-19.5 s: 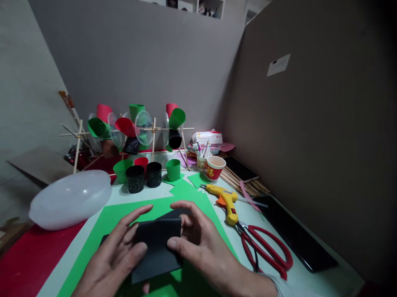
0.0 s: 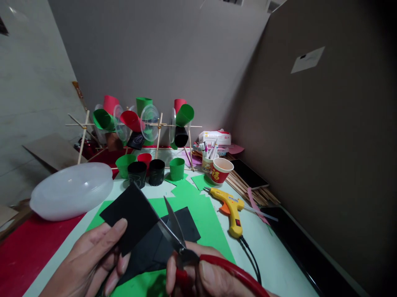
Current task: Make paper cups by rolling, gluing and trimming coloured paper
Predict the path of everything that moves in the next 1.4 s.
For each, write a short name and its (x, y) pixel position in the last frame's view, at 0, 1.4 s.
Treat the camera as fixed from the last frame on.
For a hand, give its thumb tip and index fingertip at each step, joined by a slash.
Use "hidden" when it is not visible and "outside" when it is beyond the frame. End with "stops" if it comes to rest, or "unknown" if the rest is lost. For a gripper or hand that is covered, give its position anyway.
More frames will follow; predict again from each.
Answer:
small black paper piece: (130, 216) (125, 210)
left hand: (130, 221)/(123, 255) (125, 213)/(114, 245)

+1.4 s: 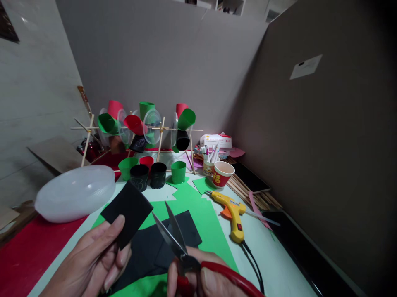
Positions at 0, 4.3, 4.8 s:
red-handled scissors: (192, 264) (273, 258) (273, 256)
small black paper piece: (127, 213) (199, 187) (206, 189)
left hand: (128, 216)/(116, 248) (194, 184)/(190, 193) (190, 189)/(183, 195)
right hand: (200, 272)/outside (275, 266)/(273, 248) (285, 267)/(278, 253)

